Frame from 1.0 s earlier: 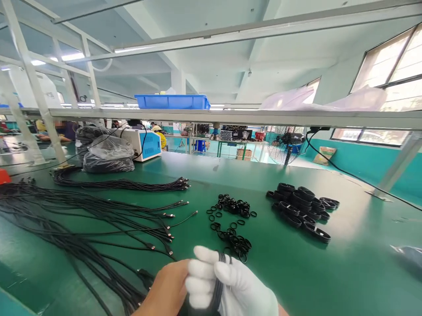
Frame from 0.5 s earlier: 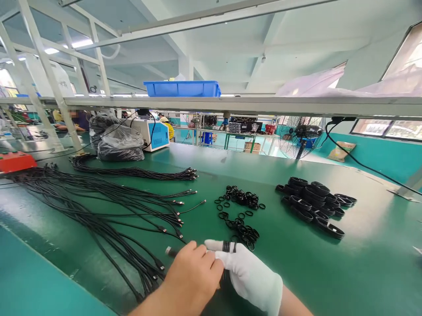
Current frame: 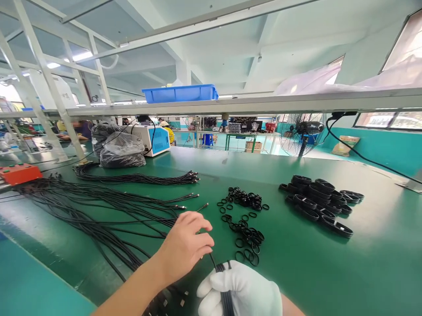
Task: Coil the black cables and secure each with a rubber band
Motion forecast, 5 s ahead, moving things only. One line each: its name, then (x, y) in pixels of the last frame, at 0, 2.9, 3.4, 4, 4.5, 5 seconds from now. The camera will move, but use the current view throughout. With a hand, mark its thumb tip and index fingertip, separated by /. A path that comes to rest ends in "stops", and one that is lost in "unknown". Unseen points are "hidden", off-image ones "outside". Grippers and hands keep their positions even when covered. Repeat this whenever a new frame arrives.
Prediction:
black cable: (225, 290) (224, 288) (225, 274) (223, 278) (225, 274) (265, 233)
left hand: (211, 250)/(214, 255) (217, 270)/(231, 281) (220, 267)/(219, 257) (213, 265)/(215, 265) (215, 260)/(218, 264) (223, 240)/(226, 243)
right hand: (213, 279)/(204, 293) (228, 265)/(210, 268) (213, 297)/(205, 291) (215, 307)/(207, 306) (215, 299)/(213, 301) (254, 220)/(246, 219)

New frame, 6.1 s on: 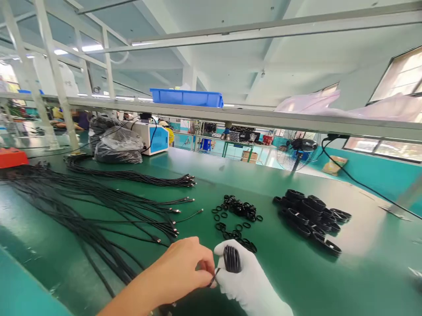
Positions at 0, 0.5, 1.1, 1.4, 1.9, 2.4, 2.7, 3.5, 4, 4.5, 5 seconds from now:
black cable: (231, 260) (218, 276) (225, 262) (239, 264) (233, 265) (216, 259) (217, 261) (214, 265) (218, 263) (217, 272) (212, 261)
black rubber band: (214, 277) (224, 299) (233, 284) (223, 269) hidden hidden hidden hidden hidden hidden hidden
left hand: (204, 274)/(207, 282) (223, 308)/(224, 272) (213, 292)/(220, 306) (211, 272)/(217, 276) (212, 253)/(215, 240) (214, 235)/(214, 241) (208, 251)/(211, 248) (200, 250)/(212, 251) (214, 266)/(213, 273) (208, 263)/(217, 248) (201, 243)/(207, 233)
right hand: (220, 274)/(215, 255) (203, 300)/(210, 240) (228, 295)/(220, 264) (241, 299)/(226, 259) (234, 292)/(210, 254) (208, 273)/(207, 252) (215, 274)/(208, 253) (209, 287)/(199, 258) (213, 287)/(203, 263) (224, 265)/(199, 283) (212, 271)/(204, 262)

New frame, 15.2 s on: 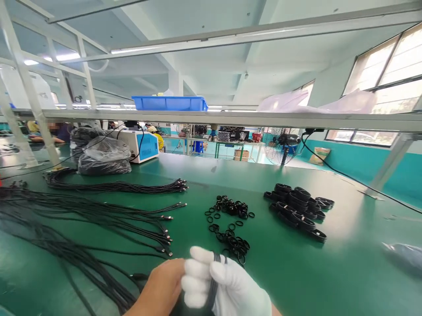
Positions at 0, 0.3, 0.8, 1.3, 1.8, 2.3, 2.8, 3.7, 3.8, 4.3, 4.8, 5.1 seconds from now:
black cable: (214, 285) (220, 263) (205, 303) (214, 304) (223, 287) (222, 303) (223, 298) (212, 295) (209, 286) (211, 287) (209, 291) (205, 292)
right hand: (220, 273)/(202, 260) (222, 241)/(210, 233) (200, 305)/(182, 306) (208, 302)/(189, 315) (227, 297)/outside (215, 310)/(206, 308) unknown

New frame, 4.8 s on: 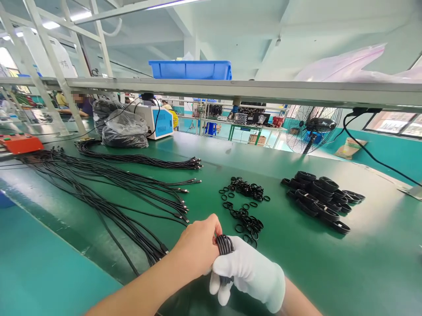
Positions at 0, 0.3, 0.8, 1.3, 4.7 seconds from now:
black cable: (225, 255) (221, 255) (228, 249) (267, 215) (244, 232)
left hand: (217, 245)/(219, 240) (210, 243)/(222, 245) (210, 232)/(215, 225) (229, 223)/(232, 227) unknown
right hand: (215, 271)/(205, 270) (209, 285)/(210, 277) (216, 256)/(209, 251) (256, 203)/(256, 206) (240, 260)/(231, 229)

